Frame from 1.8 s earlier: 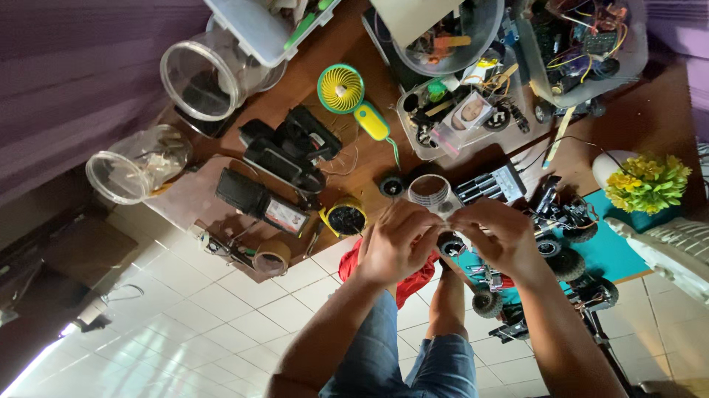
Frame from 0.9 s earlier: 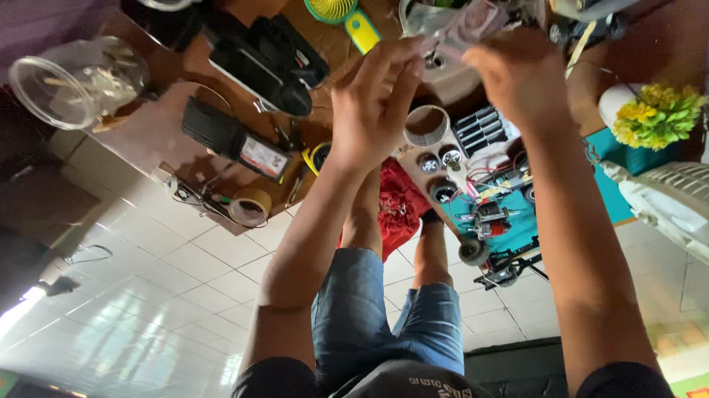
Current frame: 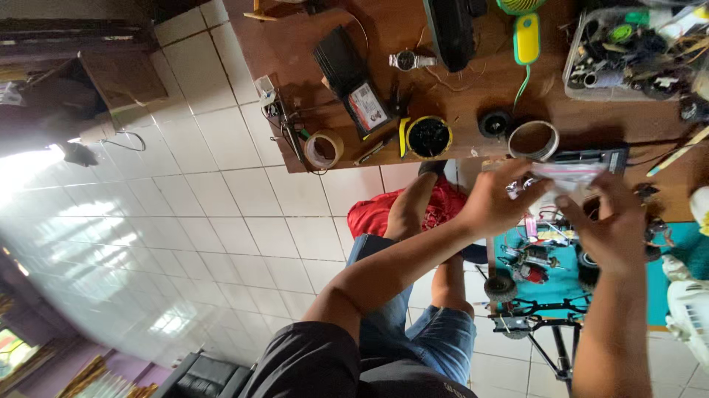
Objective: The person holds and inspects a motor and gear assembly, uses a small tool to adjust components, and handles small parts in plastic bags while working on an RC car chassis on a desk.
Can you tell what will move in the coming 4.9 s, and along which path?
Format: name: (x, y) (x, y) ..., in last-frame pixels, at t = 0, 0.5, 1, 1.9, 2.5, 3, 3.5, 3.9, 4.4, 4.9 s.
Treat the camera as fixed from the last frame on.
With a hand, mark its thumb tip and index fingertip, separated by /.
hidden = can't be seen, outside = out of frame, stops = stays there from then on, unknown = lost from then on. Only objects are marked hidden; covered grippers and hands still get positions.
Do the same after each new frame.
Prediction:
clear zip bag with red seal: (565, 182) (479, 166) (269, 46) outside stops
small green plastic piece: (636, 17) (636, 17) (636, 17) hidden hidden hidden (614, 107) (619, 102) (625, 100) hidden
left hand: (548, 189)/(543, 172) (465, 172)/(467, 164) (262, 55)/(262, 51) (383, 135)/(379, 120) (584, 138)/(619, 90) (583, 137)/(605, 101) (601, 158)/(636, 107) (614, 132)/(615, 113) (611, 103)/(621, 79) (629, 135)/(646, 83)
right hand: (565, 195)/(578, 180) (524, 190)/(531, 163) (558, 146)/(560, 136) (625, 131)/(655, 120) (614, 104)/outside (632, 131)/(646, 126) (592, 151)/(619, 131) (617, 146)/(653, 131) (615, 157)/(688, 142) (622, 126)/outside

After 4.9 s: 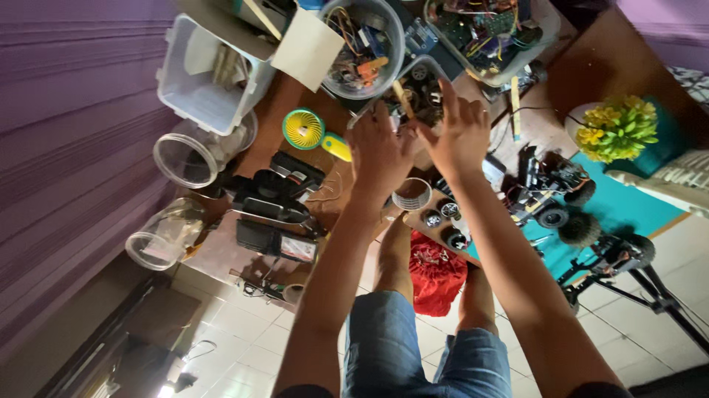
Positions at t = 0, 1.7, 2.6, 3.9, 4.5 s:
large clear plastic bag: hidden hidden (622, 281) (531, 382) (525, 371)
left hand: (412, 129)/(381, 101) (374, 192)/(357, 173) (549, 258)/(553, 237) (500, 328)/(508, 326) (501, 315)/(501, 313)
right hand: (407, 123)/(448, 76) outside (623, 265)/(638, 267) (547, 356)/(545, 339) (535, 347)/(533, 338)

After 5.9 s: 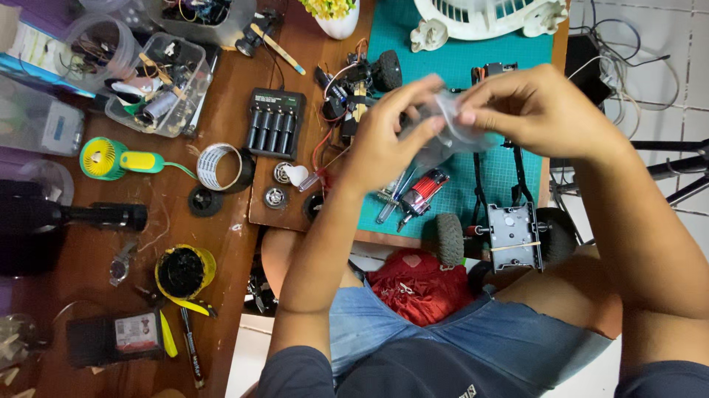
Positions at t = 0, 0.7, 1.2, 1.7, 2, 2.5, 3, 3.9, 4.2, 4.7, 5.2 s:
large clear plastic bag: (445, 130) (416, 39) (403, 21) stops
small zip bag of black screws: hidden (501, 85) (480, 128) (481, 145) (480, 146) (478, 162) (447, 155) (468, 138) (457, 144) (463, 145) (461, 153)
left hand: (442, 123)/(437, 78) (383, 40)/(381, 40) (470, 151)/(454, 101) (491, 163)/(484, 124) (490, 164)/(478, 134) (483, 166)/(474, 168) (425, 139)/(431, 151) (440, 146)/(446, 142) (452, 146)/(455, 145) (455, 164)/(448, 107) (457, 175)/(452, 143)
right hand: (470, 123)/(462, 121) (534, 84)/(526, 89) (507, 133)/(498, 133) (511, 149)/(513, 139) (509, 139)/(496, 145) (484, 180)/(481, 173) (476, 162)/(456, 137) (486, 150)/(489, 112) (464, 141)/(471, 137) (482, 141)/(501, 136) (484, 158)/(479, 144)

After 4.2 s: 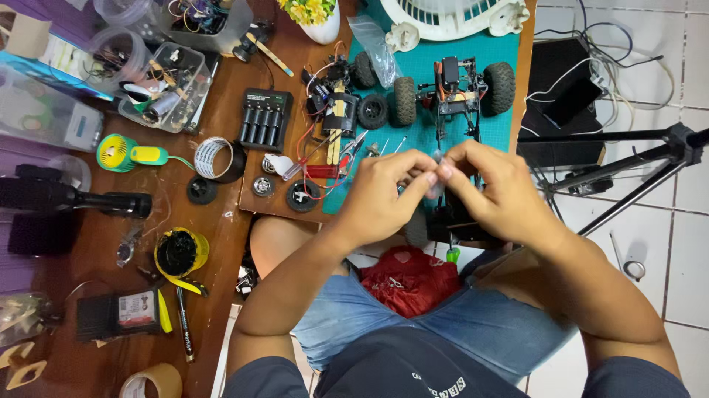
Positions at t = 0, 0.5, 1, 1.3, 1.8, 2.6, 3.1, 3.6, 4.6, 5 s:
small zip bag of black screws: (436, 175) (445, 175) (445, 183) (443, 186) (426, 173) (389, 147) stops
small metal hex key: hidden hidden hidden hidden (451, 155) (403, 179) (361, 222) (368, 221) (402, 218) (400, 224)
red and silver motor gearbox assembly: (386, 201) (386, 201) (386, 201) (386, 201) (386, 201) (386, 201) (401, 210) (397, 184) (418, 250) (429, 249)
left hand: (433, 176)/(436, 175) (432, 195)/(422, 143) (440, 203)/(436, 172) (440, 205)/(437, 173) (420, 182)/(414, 175) (395, 182)/(398, 172) (348, 228)/(348, 221) (354, 225)/(358, 223) (392, 218)/(385, 210) (394, 229)/(382, 224)
right hand: (445, 171)/(453, 167) (463, 171)/(481, 167) (467, 187)/(463, 173) (463, 190)/(462, 180) (457, 170)/(454, 165) (411, 180)/(415, 171) (431, 215)/(392, 198) (431, 191)/(403, 174) (443, 234)/(431, 218) (455, 237)/(441, 220)

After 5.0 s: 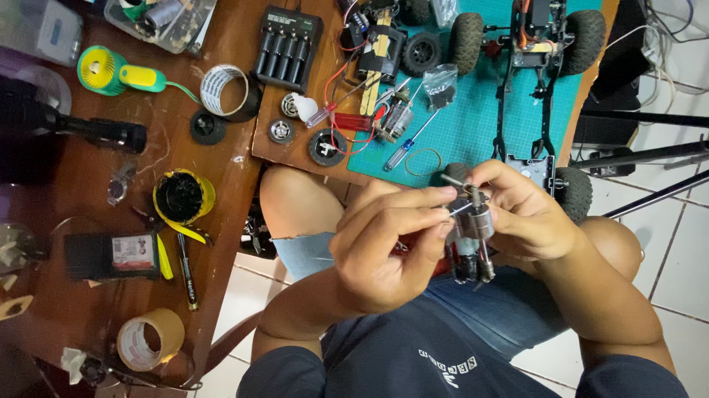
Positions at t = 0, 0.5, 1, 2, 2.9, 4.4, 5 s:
small metal hex key: (461, 209) (459, 210) (455, 211) (439, 221) (436, 220) (434, 223) (432, 217)
red and silver motor gearbox assembly: (471, 230) (472, 228) (470, 227) (456, 232) (453, 234) (446, 235) (441, 229)
left hand: (447, 212)/(438, 207) (444, 213)/(437, 207) (436, 212)/(429, 209) (422, 220)/(412, 236) (419, 226)/(407, 238) (420, 220)/(411, 244) (415, 217)/(407, 241)
right hand: (490, 211)/(472, 188) (494, 212)/(474, 184) (491, 215)/(474, 190) (478, 219)/(468, 202) (474, 219)/(464, 203) (464, 222)/(456, 204) (461, 219)/(451, 202)

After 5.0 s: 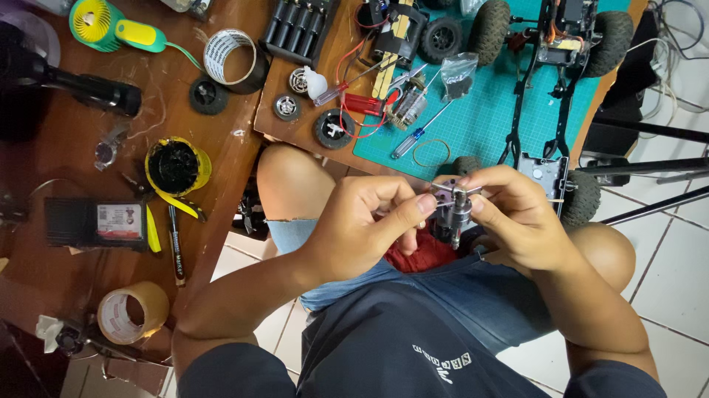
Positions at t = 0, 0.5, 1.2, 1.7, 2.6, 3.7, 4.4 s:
red and silver motor gearbox assembly: (452, 216) (445, 212) (466, 199) (536, 182) (509, 209) (499, 279) (509, 301)
left hand: (428, 202)/(417, 227) (438, 225)/(422, 216) (429, 212)/(422, 209) (456, 155)/(444, 157) (506, 187)/(521, 171) (467, 281)/(481, 257) (465, 310)/(471, 287)
right hand: (474, 206)/(465, 188) (469, 197)/(454, 182) (492, 190)/(478, 168) (568, 174)/(557, 152) (524, 188)/(500, 177) (488, 304)/(478, 247) (496, 326)/(480, 292)

